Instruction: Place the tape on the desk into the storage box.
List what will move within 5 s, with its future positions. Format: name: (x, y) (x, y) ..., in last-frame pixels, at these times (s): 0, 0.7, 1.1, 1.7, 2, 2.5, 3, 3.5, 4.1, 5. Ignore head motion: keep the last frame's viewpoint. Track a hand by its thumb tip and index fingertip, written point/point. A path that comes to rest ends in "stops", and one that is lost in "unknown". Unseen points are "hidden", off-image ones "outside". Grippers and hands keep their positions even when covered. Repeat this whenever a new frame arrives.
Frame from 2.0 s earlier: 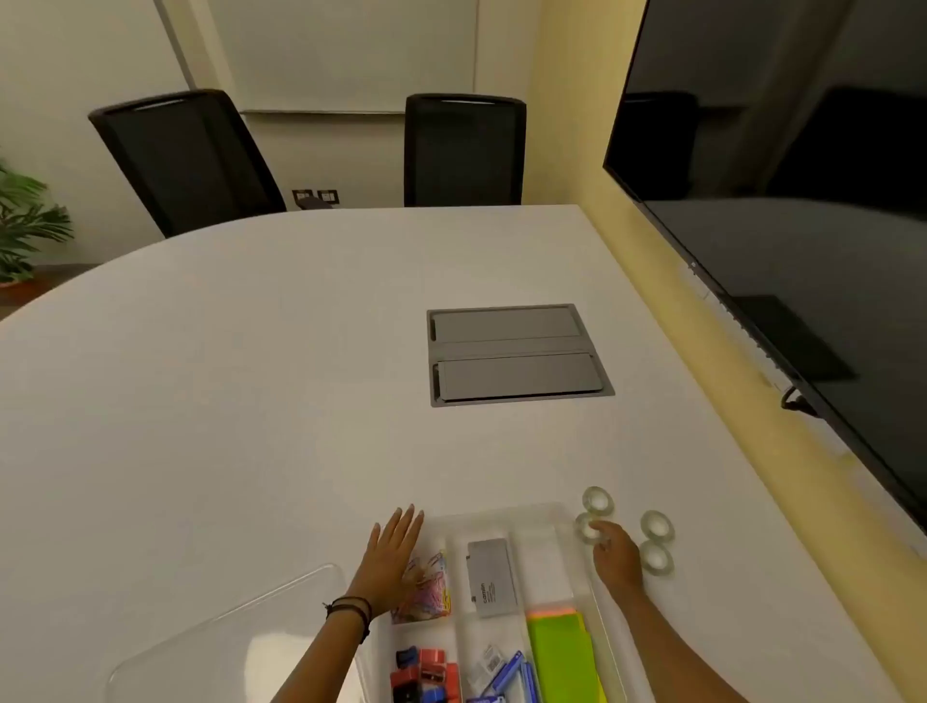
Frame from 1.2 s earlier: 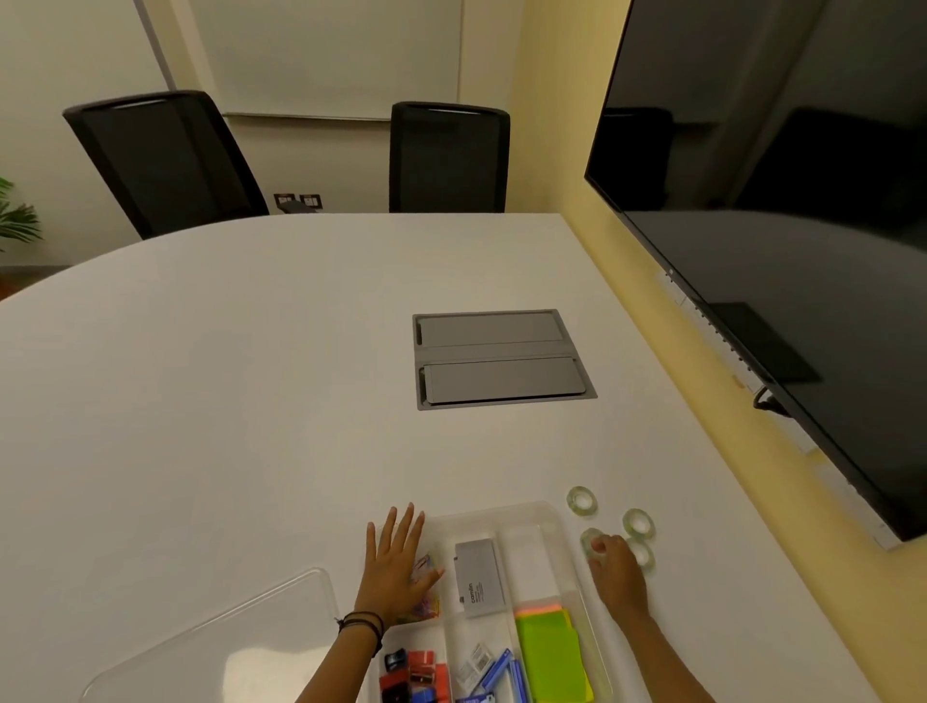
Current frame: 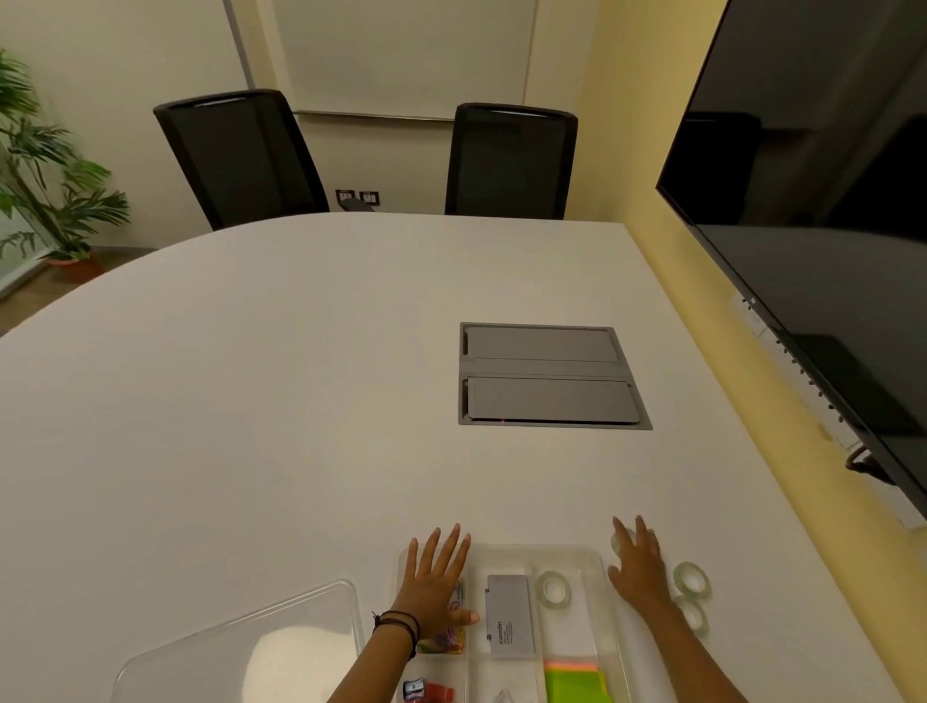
clear tape roll: (618, 544) (618, 604) (599, 590) (558, 625) (553, 626) stops
clear tape roll: (691, 616) (691, 616) (691, 616) (691, 616) (691, 616) (691, 616) (676, 625) (625, 604) (570, 625) (572, 630)
clear tape roll: (691, 580) (691, 580) (691, 580) (691, 580) (691, 580) (691, 580) (691, 580) (691, 580) (691, 580) (663, 588)
left hand: (490, 628)/(455, 512) (486, 634)/(450, 509) (487, 640)/(452, 508) (484, 652)/(462, 516) (487, 651)/(459, 519) (481, 613)/(466, 539) (483, 617)/(469, 542) (477, 666)/(466, 529) (482, 608)/(486, 536) (481, 602)/(483, 532)
right hand: (613, 562)/(619, 516) (622, 620)/(611, 586) (587, 606)/(600, 575) (549, 636)/(557, 611) (544, 634)/(552, 611) (604, 604)/(589, 596) (667, 658)/(663, 620) (621, 621)/(619, 594) (578, 626)/(559, 611) (675, 615)/(657, 580)

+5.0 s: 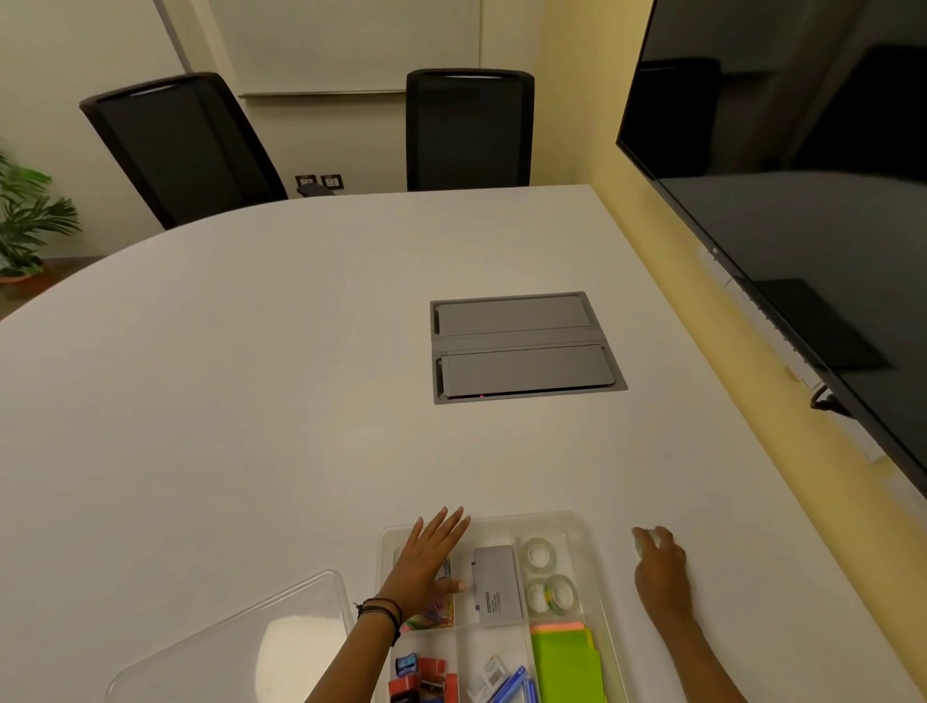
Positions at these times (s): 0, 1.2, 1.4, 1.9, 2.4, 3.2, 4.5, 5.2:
clear tape roll: (645, 542) (543, 560) (545, 562) (545, 560) (535, 561) (533, 560) (523, 553) (528, 550)
left hand: (467, 577)/(464, 509) (464, 579)/(450, 516) (467, 601)/(451, 520) (470, 611)/(454, 518) (468, 612)/(451, 521) (465, 614)/(450, 524) stops
right hand: (657, 567)/(639, 536) (553, 580)/(553, 541) (556, 581)/(554, 540) (553, 585)/(564, 534) (559, 593)/(557, 555) (543, 580)/(526, 533) (528, 556)/(518, 550) (539, 560)/(523, 541)

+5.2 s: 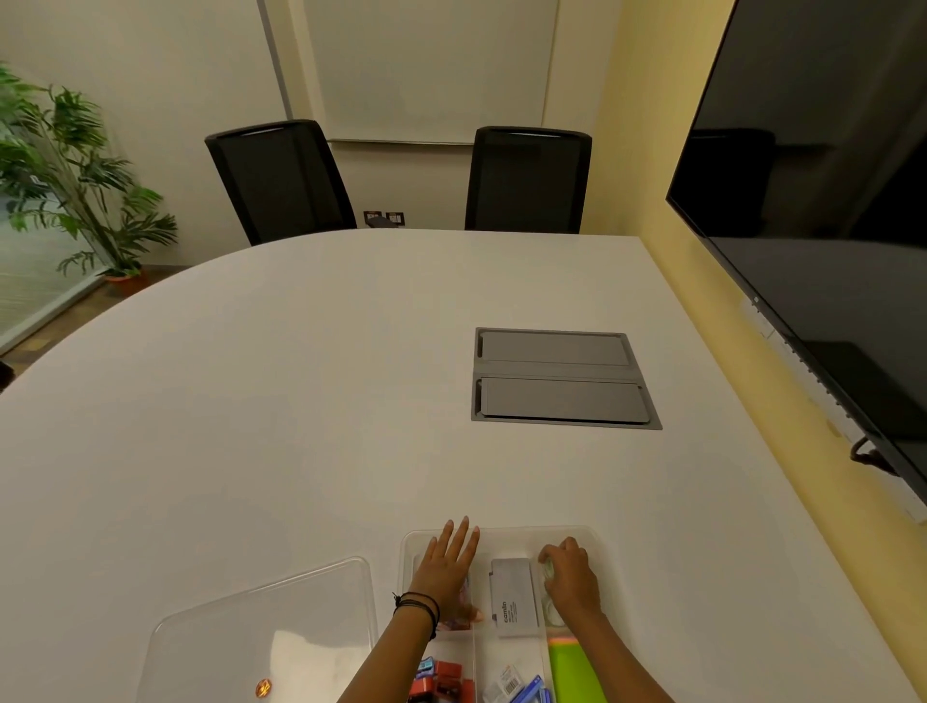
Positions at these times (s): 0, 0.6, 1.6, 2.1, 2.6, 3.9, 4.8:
right hand: (559, 577)/(544, 557) (582, 572)/(575, 590) (577, 584)/(574, 594) (558, 599)/(555, 592) (580, 589)/(574, 595) (566, 575)/(549, 550) (566, 571)/(548, 547)

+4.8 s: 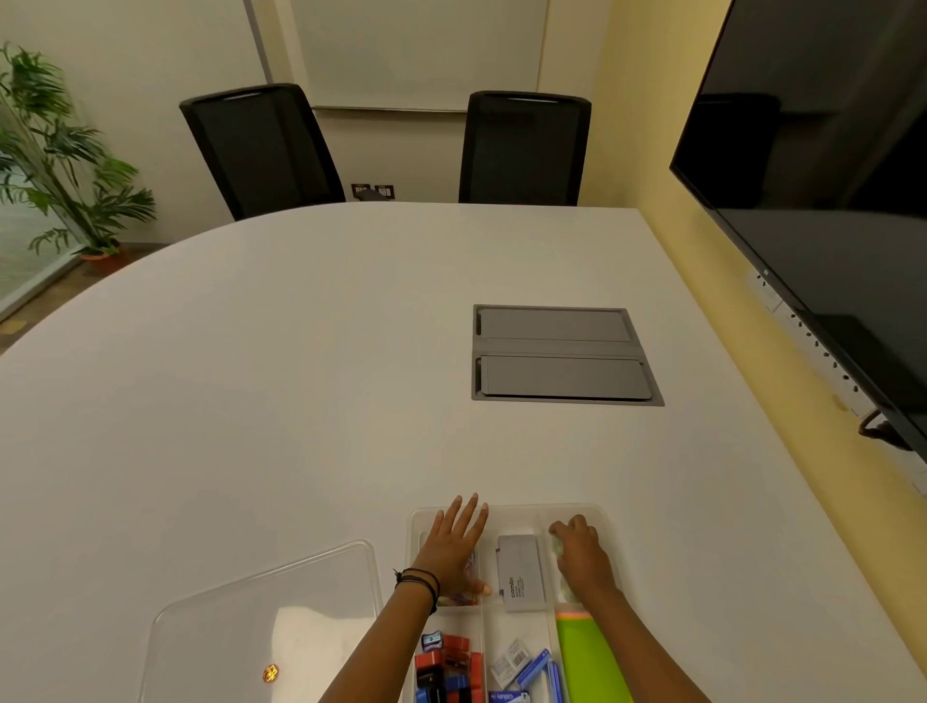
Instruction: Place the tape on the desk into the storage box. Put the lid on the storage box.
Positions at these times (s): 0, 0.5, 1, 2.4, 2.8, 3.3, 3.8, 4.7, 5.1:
clear plastic lid with orange sticker: (268, 661) (268, 661) (268, 661) (262, 690) (269, 682) (272, 677) (254, 687) (372, 613) (470, 608)
left hand: (488, 587)/(483, 503) (484, 583)/(483, 501) (459, 578)/(458, 519) outside/(130, 702) outside outside outside (251, 621)/(262, 620) (353, 617)/(350, 596)
right hand: (573, 550)/(553, 526) (551, 541)/(558, 512) (574, 570)/(564, 536) outside/(341, 663) outside/(349, 653) (364, 688)/(379, 636) (359, 670)/(358, 661) (484, 591)/(476, 579) (591, 590)/(588, 569)

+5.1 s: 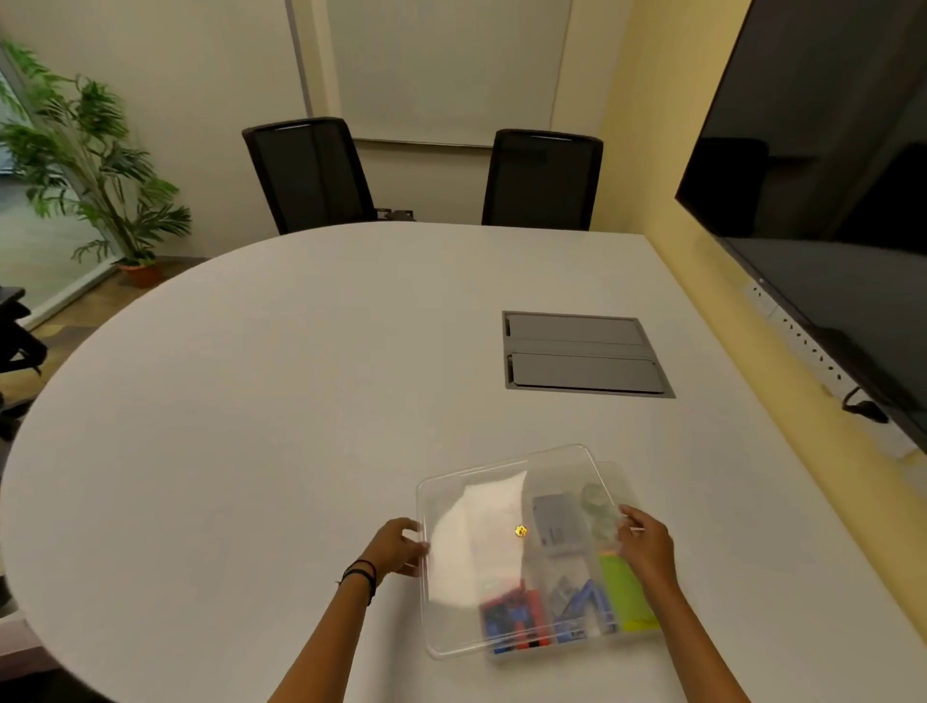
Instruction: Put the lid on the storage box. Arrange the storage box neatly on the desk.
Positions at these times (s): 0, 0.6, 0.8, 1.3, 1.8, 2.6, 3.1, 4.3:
clear plastic lid with orange sticker: (521, 544) (564, 550) stops
left hand: (426, 546)/(420, 533) (464, 555)/(460, 530) (465, 555)/(459, 530) (467, 534)/(465, 521) (474, 537)/(476, 522) (469, 539)/(469, 527) (474, 535)/(469, 518) (505, 490)/(494, 462)
right hand: (625, 525)/(621, 512) (664, 545)/(657, 527) (664, 546)/(655, 527) (664, 548)/(655, 533) (660, 552)/(656, 530) (661, 556)/(654, 536) (660, 550)/(652, 532) (608, 492)/(616, 462)

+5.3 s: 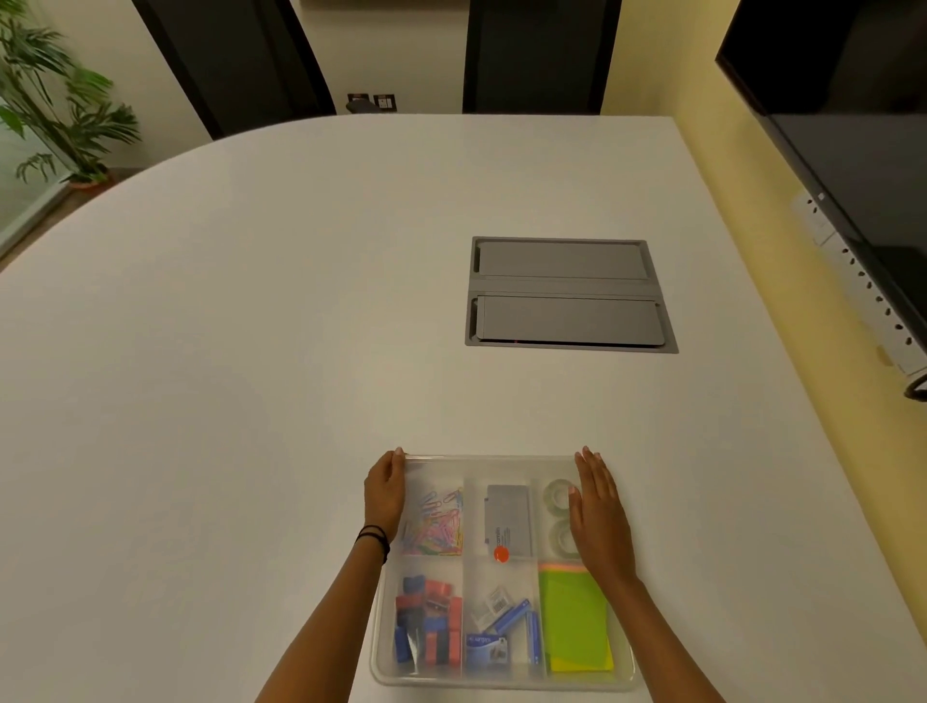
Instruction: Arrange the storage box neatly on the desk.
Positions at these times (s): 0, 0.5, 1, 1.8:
left hand: (399, 450)/(404, 476) (405, 452)/(409, 475) (405, 452)/(409, 477) (395, 563)/(389, 531)
right hand: (574, 488)/(579, 453) (589, 453)/(585, 474) (588, 451)/(582, 471) (609, 571)/(604, 591)

